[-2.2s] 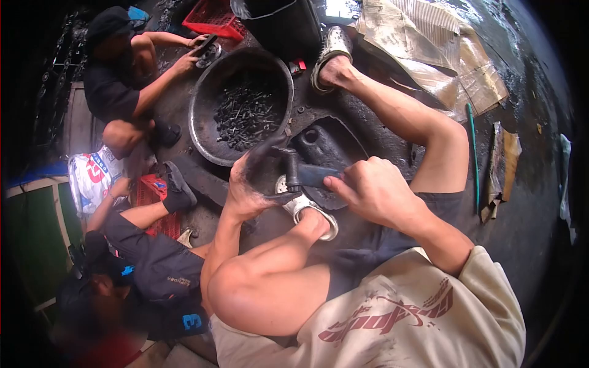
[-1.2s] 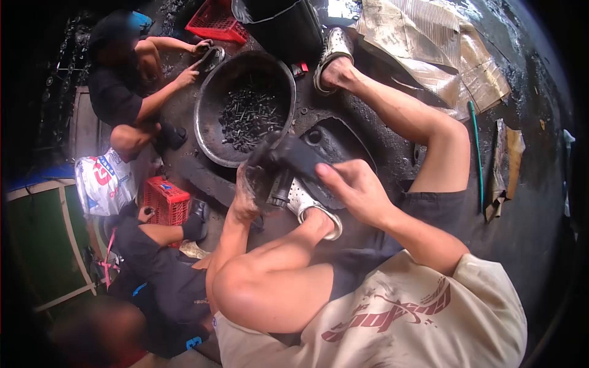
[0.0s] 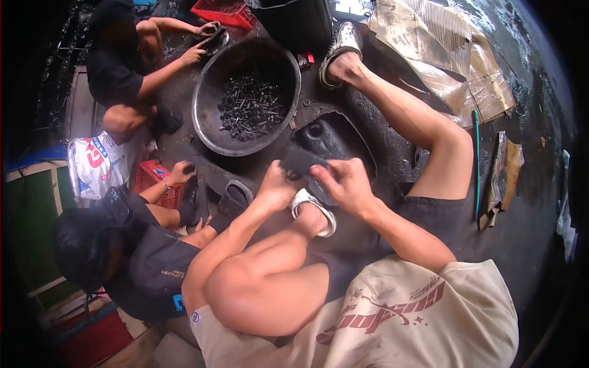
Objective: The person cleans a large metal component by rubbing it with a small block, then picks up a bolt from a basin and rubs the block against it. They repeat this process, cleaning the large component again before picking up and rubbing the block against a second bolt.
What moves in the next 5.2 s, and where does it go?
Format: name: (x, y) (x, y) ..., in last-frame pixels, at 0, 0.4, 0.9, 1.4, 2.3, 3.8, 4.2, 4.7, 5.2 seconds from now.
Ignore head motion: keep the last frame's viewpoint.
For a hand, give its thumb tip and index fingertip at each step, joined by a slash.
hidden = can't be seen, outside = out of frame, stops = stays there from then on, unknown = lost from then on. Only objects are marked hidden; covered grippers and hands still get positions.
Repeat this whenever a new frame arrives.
dark flat abrasive block: (306, 164) (322, 166) (333, 154) (337, 151) (309, 164) (325, 172) (338, 159) (318, 169) (312, 182)
left hand: (306, 184)/(309, 178) (306, 192)/(311, 183) (311, 188)/(309, 175) (307, 171)/(312, 165) (310, 186)/(313, 174) (304, 188)/(308, 178) (311, 186)/(312, 179) (299, 183)/(299, 180) (314, 190)/(309, 190)
right hand: (315, 172)/(327, 182) (330, 172)/(338, 181) (342, 161)/(354, 180) (344, 159)/(356, 178) (317, 170)/(332, 181) (331, 177)/(345, 186) (342, 163)/(356, 180) (325, 176)/(341, 186) (319, 185)/(336, 193)

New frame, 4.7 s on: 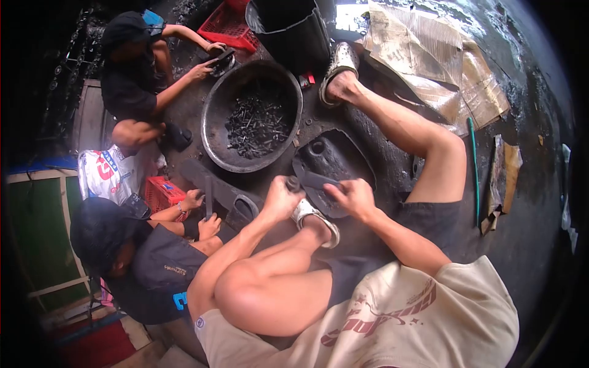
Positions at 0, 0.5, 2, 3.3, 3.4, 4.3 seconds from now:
dark flat abrasive block: (319, 182) (313, 193) (355, 170) (349, 176) (349, 177) (343, 162)
thick dark metal bolt component: (293, 184) hidden (220, 62) hidden hidden hidden
slim dark metal bolt: hidden hidden hidden (253, 127) (259, 127) (281, 156)
left hand: (302, 195)/(302, 193) (316, 201)/(311, 201) (233, 59)/(221, 68) (256, 129)/(252, 123) (262, 132)/(258, 124) (275, 162)/(283, 161)
right hand: (326, 188)/(341, 197) (320, 195)/(336, 203) (361, 175)/(372, 190) (352, 180)/(364, 192) (353, 181)/(364, 193) (349, 170)/(359, 188)

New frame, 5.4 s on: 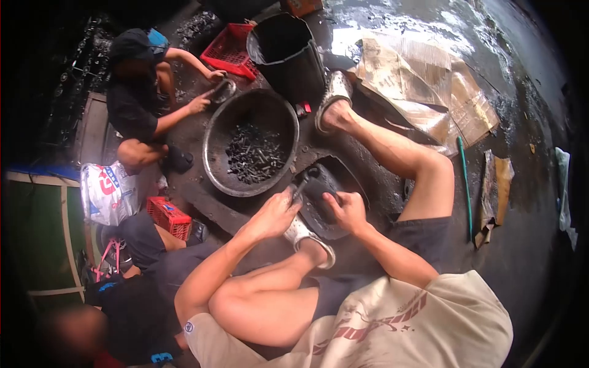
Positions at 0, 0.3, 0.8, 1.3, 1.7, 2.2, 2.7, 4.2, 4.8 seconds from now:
dark flat abrasive block: (319, 191) (321, 192) (342, 181) (311, 193) (329, 203) (329, 201) (341, 187) (332, 195) (329, 194)
slim dark metal bolt: (299, 190) (301, 196) (306, 198) (307, 196) (307, 195) (310, 201) stops
left hand: (296, 203)/(295, 194) (299, 205)/(301, 199) (309, 205)/(313, 196) (311, 210)/(305, 209) (306, 206)/(301, 203) (311, 213)/(306, 210) (312, 210)/(317, 206) (317, 210)/(314, 215) (316, 203)/(315, 204)
right hand: (325, 196)/(338, 208) (324, 196)/(335, 206) (345, 186)/(356, 204) (318, 199)/(330, 214) (335, 207)/(346, 219) (334, 204)/(344, 218) (344, 191)/(354, 209) (335, 202)/(341, 218) (332, 198)/(337, 215)

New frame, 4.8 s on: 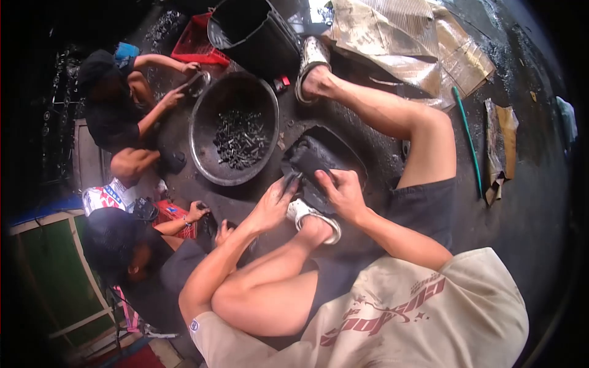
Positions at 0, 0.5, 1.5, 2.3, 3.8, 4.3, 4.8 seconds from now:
dark flat abrasive block: (313, 168) (324, 162) (323, 161) (308, 167) (315, 160) (307, 167) (314, 182)
slim dark metal bolt: (297, 178) (300, 173) (299, 176) (308, 191) (257, 155) (279, 177) (283, 184)
left hand: (300, 181)/(302, 181) (297, 183)/(300, 187) (287, 180)/(301, 185) (299, 187)/(302, 198) (262, 161)/(268, 157) (287, 188)/(290, 179) (283, 193)/(282, 186)
right hand: (316, 173)/(326, 190) (325, 168)/(334, 188) (327, 167)/(338, 190) (316, 173)/(326, 198) (321, 169)/(335, 188) (313, 173)/(327, 186) (321, 185)/(340, 194)

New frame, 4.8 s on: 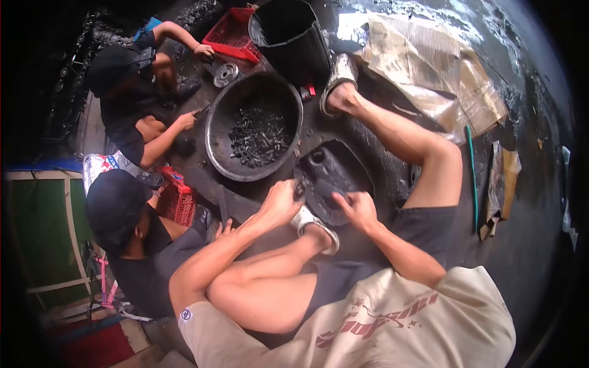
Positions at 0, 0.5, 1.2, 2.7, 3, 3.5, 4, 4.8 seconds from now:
dark flat abrasive block: (328, 192) (302, 182) (337, 173) (319, 181) (321, 178) (327, 185) (314, 190) (336, 190)
slim dark metal bolt: (299, 189) (298, 188) (297, 187) (311, 188) (307, 190) (301, 195) (292, 174) (278, 142)
left hand: (298, 197)/(297, 190) (313, 195)/(313, 190) (313, 198)/(309, 192) (314, 200)/(314, 190) (308, 197)/(310, 190) (308, 201)/(308, 196) (314, 201)/(315, 198) (283, 156)/(280, 146)
right hand: (335, 196)/(349, 208) (309, 188)/(322, 200) (343, 178)/(354, 197) (327, 187)/(340, 207) (328, 186)/(339, 207) (332, 191)/(342, 205) (321, 193)/(334, 204) (342, 194)/(358, 204)

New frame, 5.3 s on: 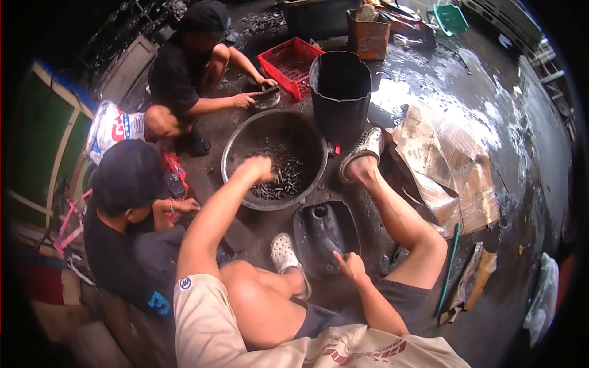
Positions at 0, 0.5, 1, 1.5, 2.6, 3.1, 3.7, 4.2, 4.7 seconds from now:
dark flat abrasive block: (331, 247) (329, 245) (332, 230) (345, 219) (342, 234) stops
left hand: (275, 179)/(267, 166) (281, 224)/(282, 208) (271, 231)/(265, 211) (271, 232)/(263, 220) (269, 242)/(269, 231) stops
right hand: (333, 254)/(341, 265) (330, 250)/(339, 260) (338, 235)/(349, 251) (350, 225)/(363, 239) (349, 235)/(365, 241) stops

